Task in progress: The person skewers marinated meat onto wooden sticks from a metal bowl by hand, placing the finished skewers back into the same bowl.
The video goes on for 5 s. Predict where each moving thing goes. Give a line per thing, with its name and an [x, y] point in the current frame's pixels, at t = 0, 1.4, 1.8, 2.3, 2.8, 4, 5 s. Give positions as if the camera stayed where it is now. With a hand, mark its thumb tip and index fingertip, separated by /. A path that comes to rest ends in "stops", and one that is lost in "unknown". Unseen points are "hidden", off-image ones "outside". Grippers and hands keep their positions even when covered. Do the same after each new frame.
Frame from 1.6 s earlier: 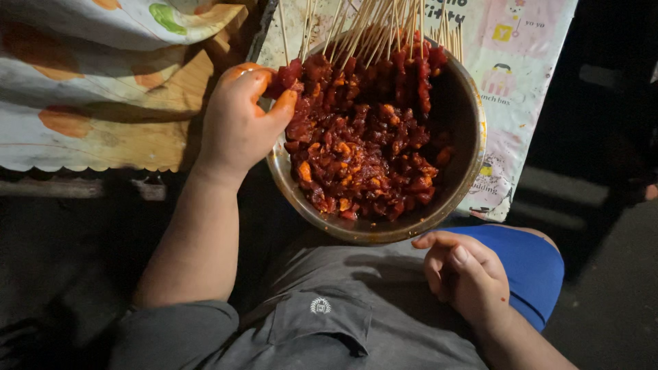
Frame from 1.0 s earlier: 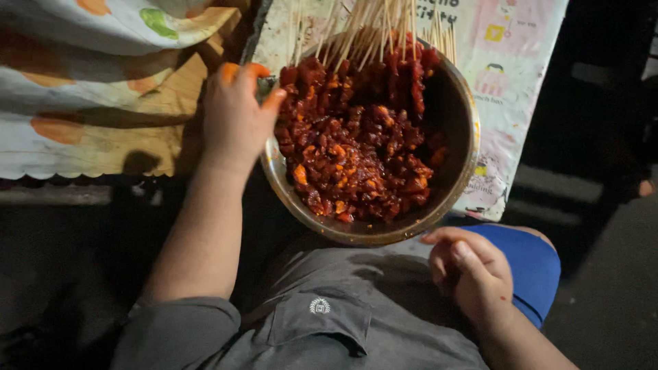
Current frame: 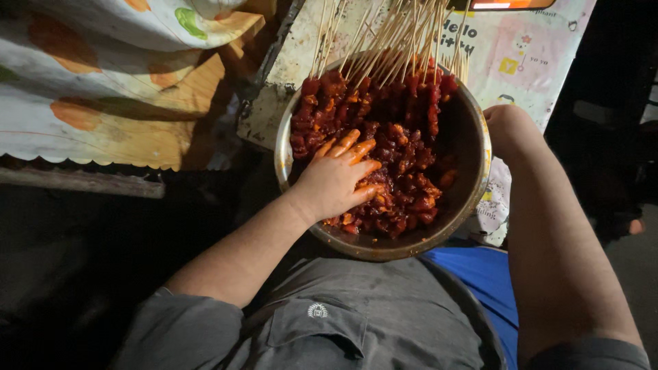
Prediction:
wooden skewer: hidden [534, 135] [560, 159] [492, 178] [434, 194] [448, 193] [444, 194]
left hand: [377, 192]/[376, 165] [384, 187]/[383, 144] [364, 218]/[393, 201] [349, 175]/[354, 163] [380, 186]/[397, 181] [388, 189]/[378, 178] [383, 156]/[390, 147]
right hand: [469, 133]/[477, 133] [527, 179]/[524, 173] [554, 223]/[541, 204] [518, 273]/[495, 264] [447, 258]/[432, 250] [456, 257]/[441, 250] [454, 260]/[437, 251]

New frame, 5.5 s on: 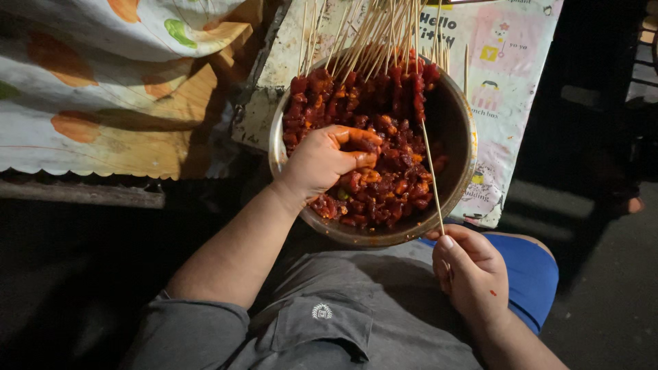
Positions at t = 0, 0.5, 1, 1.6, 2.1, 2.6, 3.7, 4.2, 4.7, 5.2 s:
wooden skewer: [433, 178] [439, 178] [427, 180] [409, 191] [404, 190] [408, 190] [410, 190] [423, 183] [429, 184] [430, 168]
red marinated meat piece: [368, 146] [369, 138] [361, 143] [373, 143] [368, 147] [365, 147] [354, 158] [357, 142] [351, 150] [355, 148]
left hand: [370, 155]/[379, 141] [367, 137]/[377, 127] [365, 153]/[369, 140] [363, 133]/[374, 129] [365, 140]/[373, 140] [372, 154]/[382, 137] [366, 165]/[368, 162] [358, 149]/[365, 136] [362, 161]/[367, 149] [366, 155]/[366, 141]
right hand: [446, 239]/[431, 234] [447, 239]/[437, 226] [442, 239]/[428, 228] [429, 244]/[424, 231] [427, 245]/[422, 232] [430, 245]/[423, 232] [432, 242]/[424, 232] [432, 242]/[425, 229] [441, 240]/[433, 229] [441, 216]/[426, 210]

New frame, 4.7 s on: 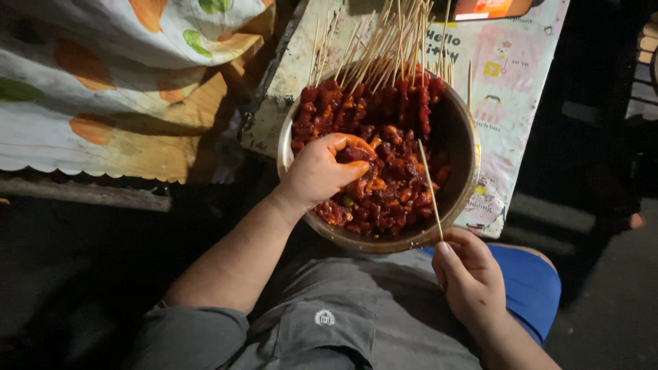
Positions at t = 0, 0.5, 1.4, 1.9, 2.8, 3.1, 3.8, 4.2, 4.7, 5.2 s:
wooden skewer: [431, 190] [433, 175] [403, 197] [400, 201] [396, 202] [400, 200] [402, 197] [402, 196] [405, 200] [416, 194]
red marinated meat piece: [356, 155] [359, 153] [372, 142] [379, 150] [368, 150] [381, 157] [384, 154] [388, 161] [398, 170] [420, 200]
left hand: [366, 166]/[372, 154] [371, 161]/[371, 147] [360, 127]/[380, 124] [374, 142]/[387, 141] [366, 140]/[382, 137] [372, 145]/[389, 145] [369, 136]/[399, 145] [375, 150]/[399, 149] [385, 154]/[411, 159] [407, 190]/[430, 188]
right hand: [443, 246]/[435, 235] [443, 222]/[428, 216] [424, 251]/[420, 239] [421, 253]/[421, 241] [420, 254]/[419, 241] [422, 251]/[422, 242] [423, 251]/[421, 240] [426, 251]/[425, 239] [423, 253]/[420, 244] [426, 247]/[420, 240]

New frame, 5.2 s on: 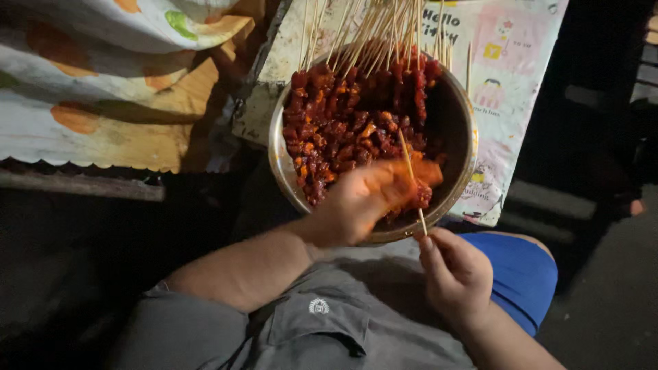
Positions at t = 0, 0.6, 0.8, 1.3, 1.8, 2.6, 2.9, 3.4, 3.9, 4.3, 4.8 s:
wooden skewer: [414, 187] [418, 183] [423, 180] [420, 181] [421, 181] [426, 180] [424, 181] [424, 181] [396, 195] [400, 197] [402, 197]
red marinated meat piece: [417, 193] [418, 185] [423, 183] [420, 184] [421, 186] [426, 184] [424, 185] [424, 185] [396, 198] [400, 198] [402, 199]
left hand: [404, 183]/[428, 181] [351, 142]/[350, 131] [345, 148]/[340, 141] [346, 159]/[336, 151] [355, 144]/[369, 121] [356, 171]/[355, 162] [382, 194]/[373, 185] [368, 141]/[376, 133] [358, 125]/[375, 133] [373, 141]/[389, 152] [367, 132]/[388, 134]
right hand: [424, 241]/[419, 234] [432, 236]/[425, 227] [435, 236]/[428, 229] [434, 240]/[428, 231] [434, 238]/[427, 229] [438, 238]/[431, 229] [437, 240]/[430, 230] [436, 239]/[430, 230] [419, 246]/[416, 237] stops

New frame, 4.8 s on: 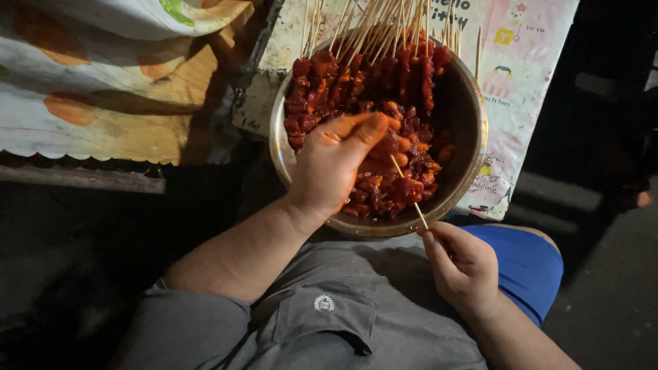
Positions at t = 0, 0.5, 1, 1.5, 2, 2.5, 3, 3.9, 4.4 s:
wooden skewer: [408, 188] [415, 189] [414, 177] [417, 175] [418, 173] stops
red marinated meat piece: [408, 190] [416, 192] [420, 181] [428, 205] [426, 200] stops
red marinated meat piece: [382, 136] [405, 156] [415, 156] [424, 182] [419, 178] [425, 172] stops
red marinated meat piece: hidden hidden hidden hidden hidden hidden hidden [346, 133] [361, 126]
left hand: [375, 120]/[396, 122] [401, 149]/[422, 155] [415, 157]/[431, 155] [426, 176]/[442, 185] [432, 199]/[436, 170] [324, 155]/[317, 154] [330, 161]/[326, 154] [352, 139]/[367, 114] [372, 135]/[374, 118]

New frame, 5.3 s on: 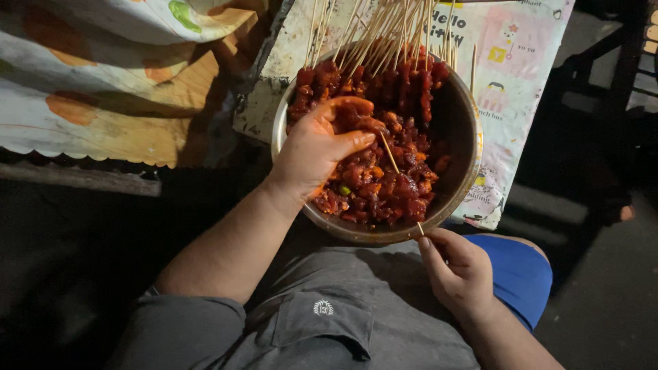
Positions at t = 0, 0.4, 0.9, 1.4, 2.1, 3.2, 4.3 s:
wooden skewer: [402, 185] [402, 184] [399, 186] [400, 185] [406, 183] [415, 187] [423, 182]
red marinated meat piece: [413, 209] [413, 208] [412, 211] [413, 211] [418, 208] [426, 215] [429, 209]
red marinated meat piece: [404, 187] [404, 188] [402, 191] [403, 192] [409, 188] [419, 196] [426, 186]
red marinated meat piece: [367, 125] [375, 128] [373, 130] [374, 132] [387, 135] [408, 156] [419, 165]
left hand: [366, 134]/[370, 108] [375, 132]/[389, 123] [369, 111]/[385, 107] [368, 115]/[387, 114] [370, 120]/[393, 121] [405, 145]/[419, 149] [397, 129]/[416, 118]
right hand: [423, 243]/[420, 233] [423, 243]/[418, 232] [422, 244]/[421, 234] [423, 244]/[422, 233] [426, 239]/[428, 229] [432, 242]/[430, 235] [435, 241]/[434, 232]

